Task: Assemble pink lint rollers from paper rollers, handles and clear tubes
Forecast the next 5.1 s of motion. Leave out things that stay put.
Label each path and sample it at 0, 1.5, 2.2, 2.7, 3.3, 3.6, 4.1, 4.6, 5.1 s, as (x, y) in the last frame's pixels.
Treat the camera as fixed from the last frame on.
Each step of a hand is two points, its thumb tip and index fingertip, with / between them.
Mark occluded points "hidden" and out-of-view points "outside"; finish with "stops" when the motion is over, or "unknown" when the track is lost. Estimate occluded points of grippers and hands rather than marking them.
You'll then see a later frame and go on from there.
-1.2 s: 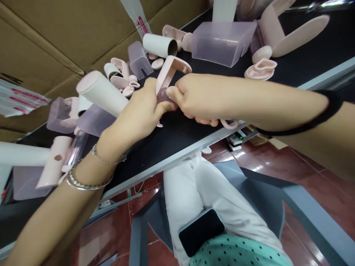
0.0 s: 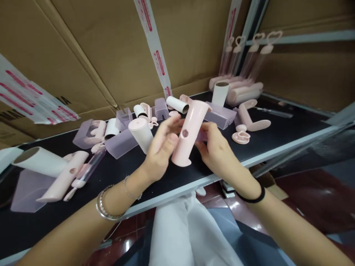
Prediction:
pink roller holder frame: (187, 134) (165, 146) (170, 147) (232, 263) (173, 255) outside (179, 264) outside outside
purple tube handle with heart cap: (202, 136) (182, 163) (191, 160) (190, 210) (190, 262) outside hidden hidden hidden
left hand: (178, 136)/(180, 116) (158, 134)/(162, 150) (159, 132)/(168, 144) (215, 259)/(216, 224) outside outside outside/(174, 263) outside outside
right hand: (198, 140)/(195, 131) (199, 177)/(195, 182) (192, 166)/(198, 162) (214, 247)/(210, 224) outside outside outside/(183, 264) outside outside

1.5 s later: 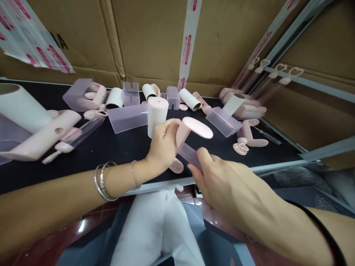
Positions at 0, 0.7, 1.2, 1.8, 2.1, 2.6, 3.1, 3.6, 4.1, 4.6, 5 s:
pink roller holder frame: (183, 134) (194, 137) (227, 253) (150, 240) outside (152, 249) outside outside (118, 250) (117, 256) (111, 254)
purple tube handle with heart cap: (191, 156) (203, 155) (184, 202) (165, 248) outside hidden hidden hidden (149, 256) (148, 256) (143, 261)
left hand: (179, 119)/(178, 138) (190, 117)/(191, 133) (208, 248)/(219, 218) outside outside outside/(147, 247) outside outside/(151, 251) (120, 264)/(130, 257) outside outside/(121, 255)
right hand: (206, 173)/(203, 177) (204, 161)/(209, 159) (198, 238)/(197, 218) (164, 265)/(165, 253) outside (154, 258)/(154, 249) outside outside outside/(150, 256) outside/(146, 258) outside/(142, 257)

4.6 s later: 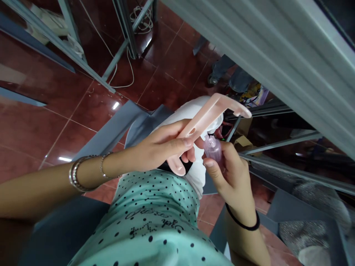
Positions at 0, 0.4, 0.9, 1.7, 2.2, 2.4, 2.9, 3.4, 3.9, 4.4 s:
pink roller holder frame: (195, 129) (183, 124) (183, 126) (184, 125) (185, 133) (185, 134) (183, 135) (190, 134) (186, 136) (181, 136)
purple tube handle with heart cap: (213, 150) (207, 150) (207, 154) (203, 153) (208, 154) (205, 155) (197, 151) (194, 148) (194, 147) (186, 144)
left hand: (195, 142)/(201, 144) (196, 147)/(191, 131) (189, 143)/(189, 131) (187, 140)/(185, 135) (185, 118)/(192, 134) (189, 122)/(191, 136) (189, 124)/(193, 135) (196, 133)/(195, 144) (189, 159)/(186, 155) (184, 152)/(184, 149)
right hand: (203, 161)/(207, 150) (197, 156)/(205, 146) (196, 158)/(205, 149) (195, 154)/(203, 148) (205, 164)/(208, 146) (204, 161)/(207, 151) (206, 163)/(201, 149) (209, 163)/(200, 152) (216, 163)/(200, 147) (201, 154)/(191, 140)

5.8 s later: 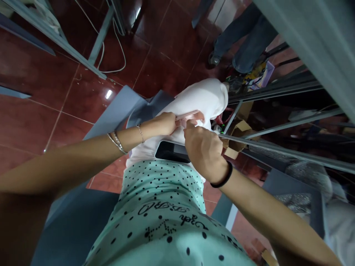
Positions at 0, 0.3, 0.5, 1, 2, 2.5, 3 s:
right hand: (189, 129)/(193, 126) (187, 129)/(193, 127) (193, 128)/(194, 131) (189, 129)/(189, 127) (187, 130)/(190, 127) (185, 129)/(182, 126) (187, 136)/(186, 136)

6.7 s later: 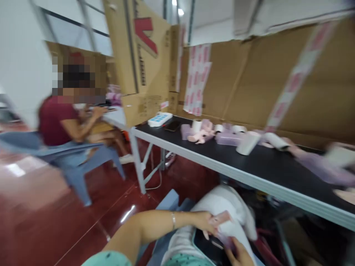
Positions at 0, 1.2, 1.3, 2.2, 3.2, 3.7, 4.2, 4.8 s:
pink roller holder frame: (217, 222) (253, 187) (282, 165) (310, 162) (284, 164) (275, 159) (278, 147) (255, 144)
purple tube handle with heart cap: hidden (343, 229) (342, 179) (307, 161) (307, 161) (307, 161) (307, 161) (273, 151)
left hand: (221, 240)/(217, 236) (245, 197)/(242, 194) (263, 173)/(259, 170) (270, 130)/(271, 129) (274, 159)/(273, 162) (264, 152)/(270, 154) (306, 176)/(311, 162) (284, 156)/(281, 154)

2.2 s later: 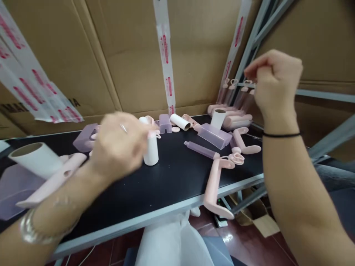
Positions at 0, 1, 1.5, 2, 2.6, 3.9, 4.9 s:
pink roller holder frame: (213, 183) (192, 161) (184, 158) (180, 145) (161, 148) (166, 151) (166, 151)
purple tube handle with heart cap: (202, 151) (202, 151) (202, 151) (202, 151) (178, 150) hidden (174, 180)
pink roller holder frame: (240, 141) (240, 141) (240, 141) (240, 141) (240, 141) (257, 136) outside
clear tube handle with heart cap: (234, 144) (234, 144) (234, 142) (239, 130) (249, 109) (279, 143) outside
left hand: (151, 144)/(157, 136) (183, 162)/(184, 162) (172, 158)/(179, 153) (212, 172)/(208, 147) (188, 152)/(186, 147) (197, 159)/(209, 160) outside
right hand: (258, 76)/(240, 81) (239, 117)/(239, 119) (217, 130)/(227, 126) unknown

